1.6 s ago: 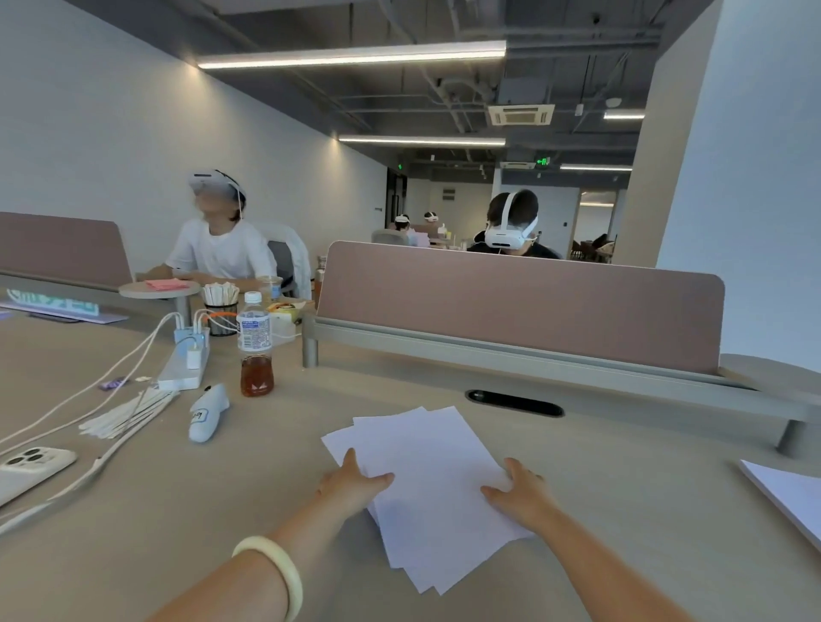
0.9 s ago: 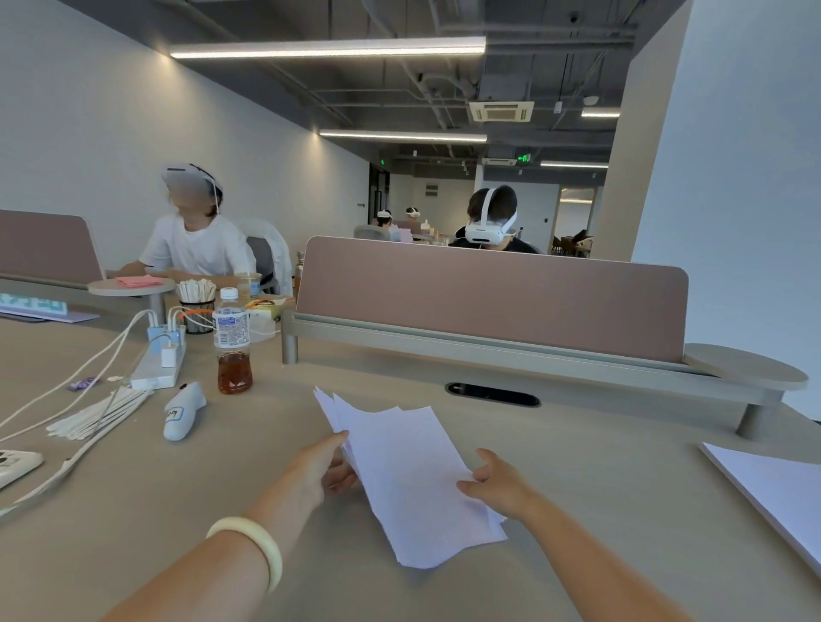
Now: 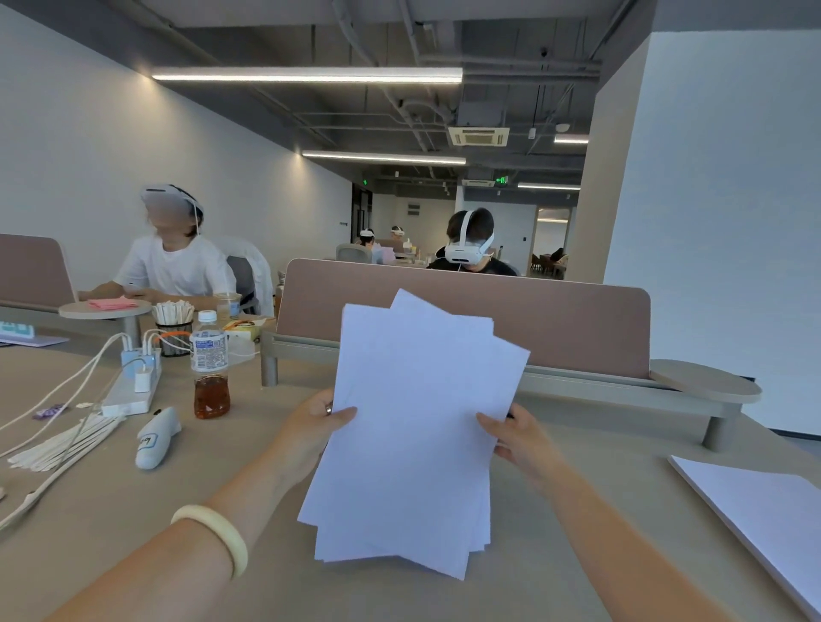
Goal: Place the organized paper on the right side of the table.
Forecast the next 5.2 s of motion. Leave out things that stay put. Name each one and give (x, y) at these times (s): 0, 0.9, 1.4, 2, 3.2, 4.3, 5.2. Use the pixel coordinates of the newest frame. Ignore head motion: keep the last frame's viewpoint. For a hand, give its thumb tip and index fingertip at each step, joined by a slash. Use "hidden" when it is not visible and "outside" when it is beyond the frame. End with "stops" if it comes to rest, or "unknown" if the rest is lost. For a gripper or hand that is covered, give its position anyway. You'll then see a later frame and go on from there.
loose white paper sheets: (413, 433) (450, 404) (449, 408) (446, 409) (731, 489) (820, 555) hidden
thick stack of white paper: (763, 516) (763, 516) (763, 516) (763, 516) (763, 516) (763, 516) outside
left hand: (358, 411)/(367, 396) (391, 406)/(391, 393) (387, 415)/(389, 410) (380, 439)/(388, 436) (635, 482)/(648, 488) (743, 533)/(726, 502) (761, 495)/(761, 500)
right hand: (473, 417)/(476, 405) (498, 409)/(497, 394) (503, 422)/(498, 416) (490, 457)/(488, 442) outside outside outside

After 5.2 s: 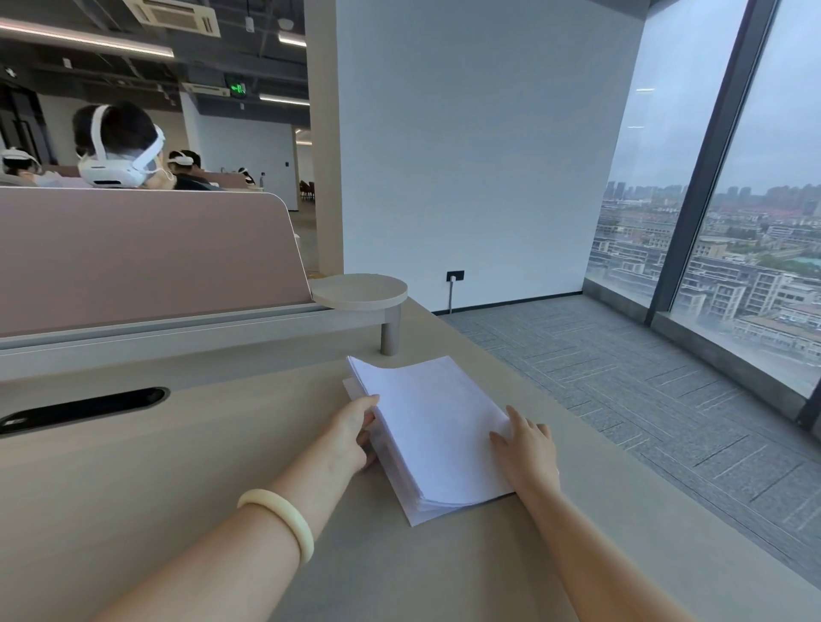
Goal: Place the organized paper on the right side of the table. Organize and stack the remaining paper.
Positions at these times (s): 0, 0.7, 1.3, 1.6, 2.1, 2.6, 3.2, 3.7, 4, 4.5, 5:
thick stack of white paper: (436, 433) (439, 428) (439, 425) (434, 425) (284, 424) outside outside outside outside outside outside
left hand: (384, 401)/(381, 408) (389, 391)/(390, 394) (381, 398)/(380, 406) (387, 436)/(382, 422) (253, 415)/(253, 384) outside outside outside outside outside outside
right hand: (499, 429)/(511, 402) (497, 428)/(510, 402) (497, 427)/(509, 402) (497, 428)/(509, 404) (397, 413)/(425, 384) (110, 443)/(142, 411) outside outside outside outside outside

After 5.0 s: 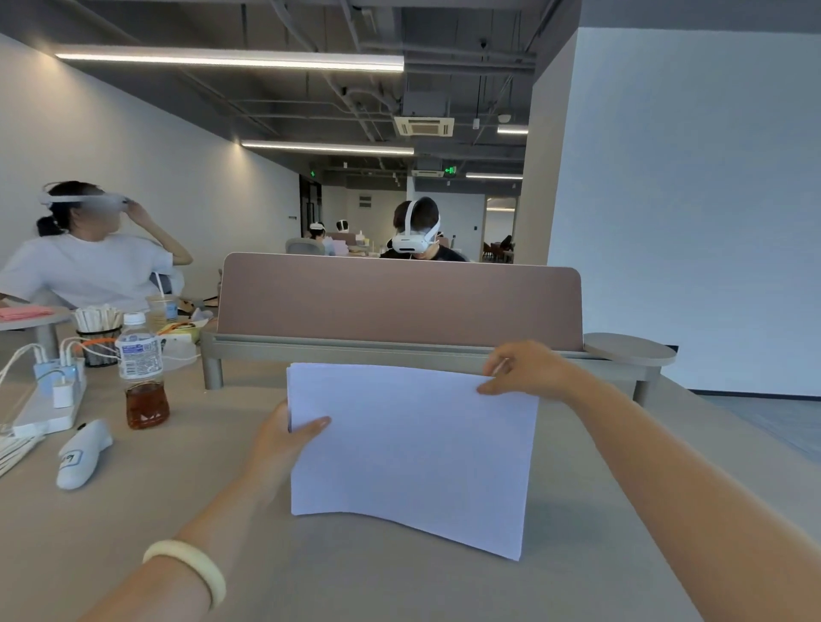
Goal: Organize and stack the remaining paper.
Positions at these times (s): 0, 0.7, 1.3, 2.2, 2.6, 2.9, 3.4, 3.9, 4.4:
thick stack of white paper: (413, 451) (415, 439) (417, 440) (422, 432) (418, 408) (434, 395) (430, 413) stops
left hand: (333, 416)/(329, 401) (337, 409)/(333, 398) (334, 431)/(323, 426) (333, 427)/(327, 426) (348, 444)/(342, 435) (364, 394)/(307, 354) (377, 396)/(377, 379) (376, 413)/(373, 404) (376, 426)/(365, 410)
right hand: (475, 385)/(482, 374) (496, 430)/(496, 427) (487, 446)/(488, 440) (492, 439)/(489, 433) (503, 395)/(504, 388) (464, 318)/(462, 300) (478, 320)/(493, 304) (487, 413)/(481, 406) (471, 436)/(477, 422)

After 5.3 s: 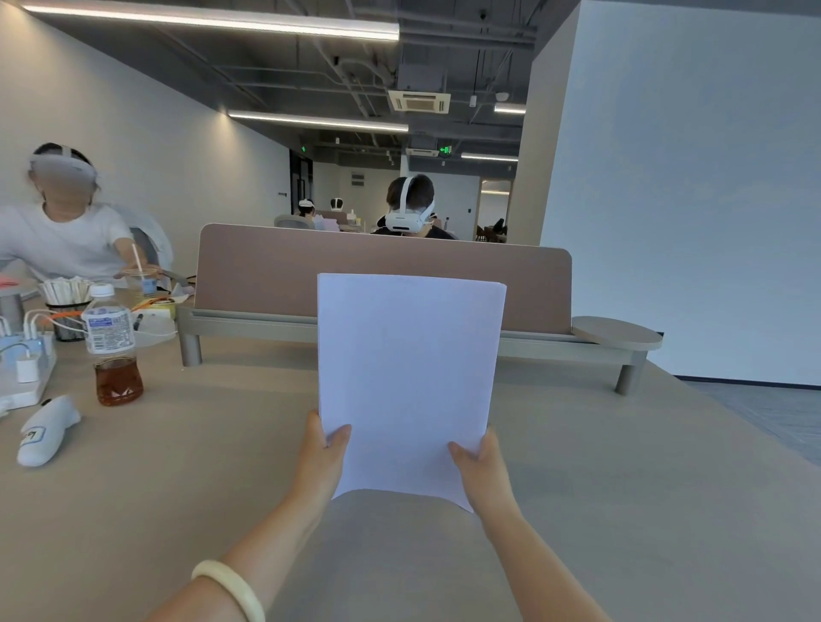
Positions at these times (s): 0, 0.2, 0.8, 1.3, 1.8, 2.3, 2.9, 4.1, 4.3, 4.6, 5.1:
thick stack of white paper: (408, 386) (408, 387) (391, 408) (386, 422) (388, 405) (390, 416) (394, 403) (385, 389) (386, 389) (391, 386) (392, 385)
left hand: (347, 424)/(345, 416) (348, 425)/(346, 411) (319, 366)/(299, 338) (304, 401)/(290, 392) (298, 393)/(287, 385) (301, 408)/(291, 408) (306, 417)/(298, 413) (344, 383)/(326, 370) (330, 381)/(318, 379) (336, 390)/(319, 375) (330, 394)/(326, 389)
right hand: (455, 444)/(461, 420) (456, 444)/(459, 420) (455, 370)/(446, 354) (477, 376)/(480, 376) (470, 400)/(465, 407) (472, 416)/(471, 418) (474, 398)/(475, 390) (430, 366)/(428, 349) (437, 388)/(440, 373) (435, 389)/(447, 378) (438, 410)/(443, 399)

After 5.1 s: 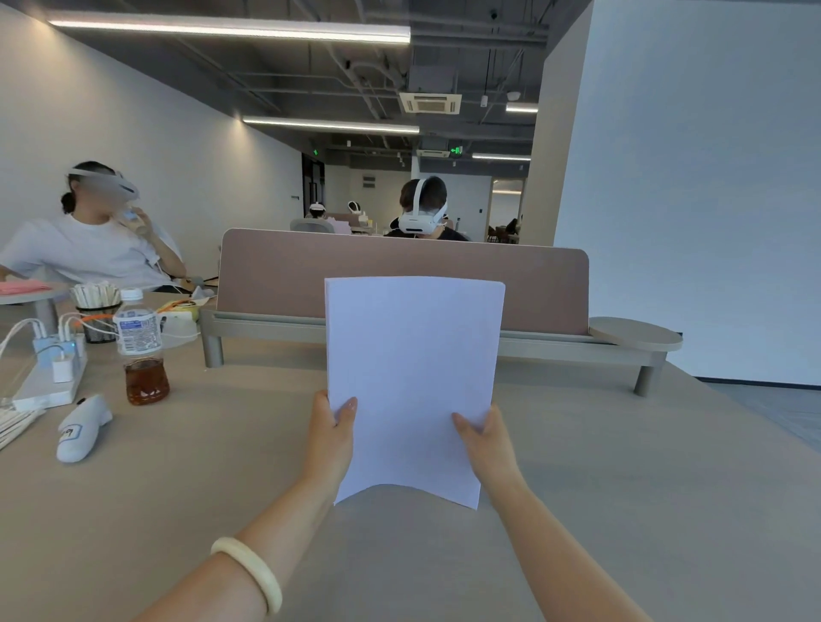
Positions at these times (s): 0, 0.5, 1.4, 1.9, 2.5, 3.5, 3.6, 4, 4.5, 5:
thick stack of white paper: (412, 386) (408, 367) (411, 424) (414, 420) (416, 402) (402, 394) (402, 392) (408, 388) (412, 388) (420, 378)
left hand: (352, 394)/(348, 390) (328, 362)/(259, 323) (333, 406)/(327, 388) (339, 404)/(320, 391) (339, 413)/(330, 399) (363, 375)/(346, 364) (357, 377)/(341, 368) (358, 380)/(345, 378) (356, 385)/(346, 388) (338, 351)/(274, 305)
right hand: (457, 410)/(461, 399) (470, 375)/(469, 361) (494, 388)/(488, 382) (487, 403)/(488, 394) (490, 395)/(493, 393) (473, 347)/(470, 342) (461, 377)/(453, 373) (459, 383)/(456, 378) (459, 412)/(458, 402) (452, 333)/(456, 327)

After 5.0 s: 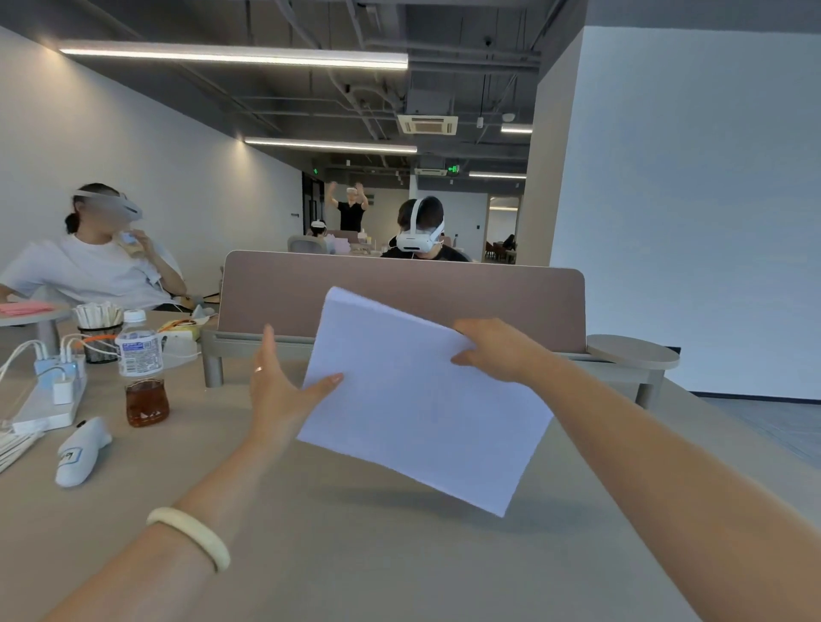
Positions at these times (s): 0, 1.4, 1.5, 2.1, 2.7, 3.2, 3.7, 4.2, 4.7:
thick stack of white paper: (421, 400) (413, 441) (411, 439) (410, 441) (463, 426) (650, 463) (756, 502) (765, 512) (772, 517)
left hand: (340, 373)/(276, 328) (339, 417)/(328, 405) (334, 416)/(324, 403) (326, 429)/(316, 430) (366, 394)/(362, 404) (549, 386)/(547, 390) (681, 410)/(676, 401) (697, 427)/(687, 413) (679, 418)/(660, 402)
right hand: (452, 355)/(456, 349) (480, 435)/(487, 442) (480, 432)/(485, 438) (487, 456)/(491, 440) (545, 451)/(543, 446) (745, 508)/(739, 512) outside outside outside

